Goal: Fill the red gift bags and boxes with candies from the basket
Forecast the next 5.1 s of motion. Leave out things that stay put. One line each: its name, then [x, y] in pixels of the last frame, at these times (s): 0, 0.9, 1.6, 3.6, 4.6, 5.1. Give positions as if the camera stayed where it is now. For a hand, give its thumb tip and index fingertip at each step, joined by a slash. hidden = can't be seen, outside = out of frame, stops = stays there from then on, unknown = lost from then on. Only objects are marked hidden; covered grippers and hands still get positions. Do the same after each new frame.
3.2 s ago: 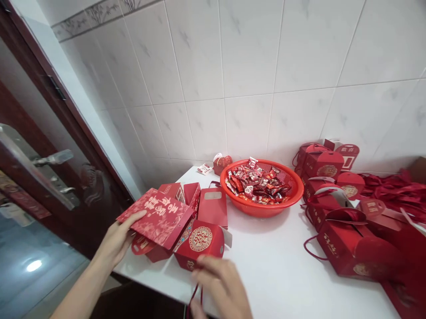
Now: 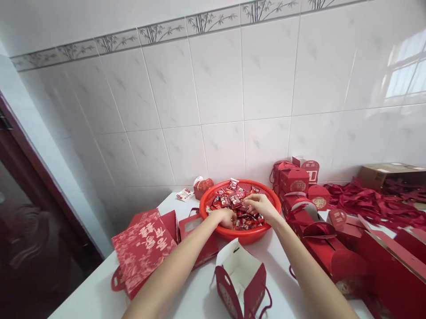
handful of wrapped candies: hidden [243, 202] [244, 202] [252, 201] [250, 199] [255, 196]
left hand: [232, 233]/[235, 228] [246, 213]/[249, 201] [241, 207]/[245, 193] [239, 230]/[238, 225] [237, 192]/[242, 186] [244, 233]/[246, 220]
right hand: [243, 202]/[243, 203] [239, 204]/[241, 201] [242, 203]/[245, 198] [248, 195]/[255, 196] [248, 194]/[255, 195] [254, 193]/[258, 192]

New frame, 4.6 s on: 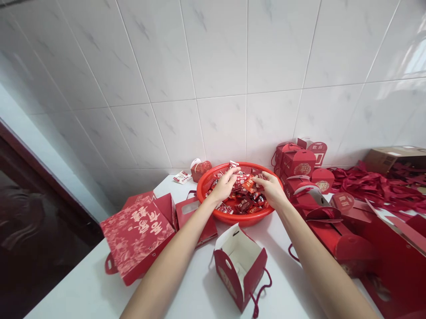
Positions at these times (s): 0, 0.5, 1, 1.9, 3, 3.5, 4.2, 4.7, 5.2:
handful of wrapped candies: [251, 183] [256, 180] [256, 179] [258, 177] [259, 174] [261, 171] stops
left hand: [236, 176]/[242, 169] [242, 216]/[245, 203] [239, 214]/[241, 210] unknown
right hand: [249, 178]/[256, 179] [255, 176]/[259, 175] [257, 175]/[261, 175] [259, 173]/[265, 174] [259, 169]/[264, 170] [259, 167]/[262, 167] stops

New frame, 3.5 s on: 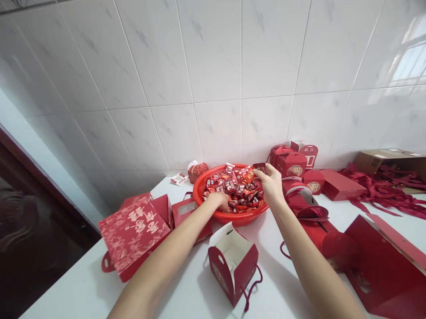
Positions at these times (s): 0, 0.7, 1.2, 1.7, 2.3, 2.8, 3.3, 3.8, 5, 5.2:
handful of wrapped candies: [254, 173] [255, 171] [254, 171] [255, 171] [254, 171] [254, 171] [252, 174] [244, 191] [242, 234] [237, 255]
left hand: [224, 217]/[226, 211] [225, 214]/[225, 210] [231, 189]/[232, 187] [224, 205]/[228, 200] [226, 208]/[228, 202] [223, 183]/[227, 181] [226, 181]/[227, 179] [226, 237]/[225, 245] [226, 239]/[235, 221] [228, 246]/[232, 241]
right hand: [252, 169]/[255, 168] [253, 168]/[256, 167] [254, 168]/[256, 167] [254, 168]/[257, 166] [254, 169]/[256, 167] [254, 168]/[256, 167] [251, 169]/[253, 168] [243, 183]/[242, 182] [238, 244]/[228, 227] [250, 259]/[231, 235]

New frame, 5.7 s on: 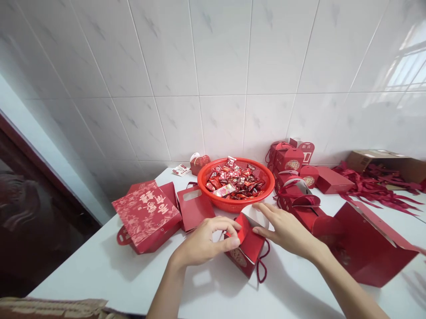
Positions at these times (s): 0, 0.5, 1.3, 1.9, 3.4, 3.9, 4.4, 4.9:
small red gift box with cord handles: [244, 245] [245, 241] [235, 241] [238, 241] hidden [333, 190] [321, 185] [321, 185]
left hand: [241, 240]/[236, 244] [246, 225]/[247, 215] [232, 221]/[222, 220] [224, 224]/[222, 213] [208, 214]/[211, 208] [194, 224]/[196, 219] [166, 234]/[166, 227] [162, 226]/[161, 220]
right hand: [255, 226]/[250, 209] [255, 229]/[249, 233] [250, 226]/[254, 231] [252, 216]/[255, 228] unknown

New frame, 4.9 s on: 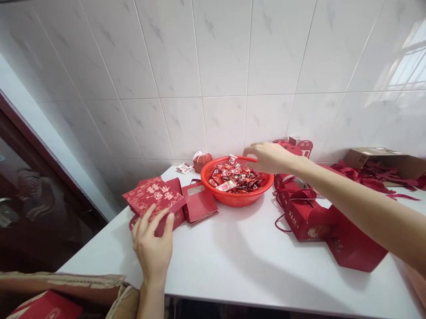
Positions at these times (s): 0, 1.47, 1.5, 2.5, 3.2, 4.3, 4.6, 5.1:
red floral gift bag with gold characters: [154, 201] [229, 225] [228, 224] [228, 228] stops
handful of wrapped candies: hidden hidden hidden [246, 168] [244, 169] [259, 166] stops
left hand: [170, 215]/[168, 210] [221, 190]/[215, 209] [220, 189]/[215, 208] [234, 174]/[236, 173] [246, 159]/[244, 170] [242, 193]/[245, 185] [235, 186]/[237, 186] [239, 169]/[243, 171]
right hand: [248, 163]/[245, 159] [249, 165]/[250, 165] [250, 165]/[250, 165] [245, 169]/[247, 167] [236, 173]/[237, 168] [254, 162]/[258, 162] stops

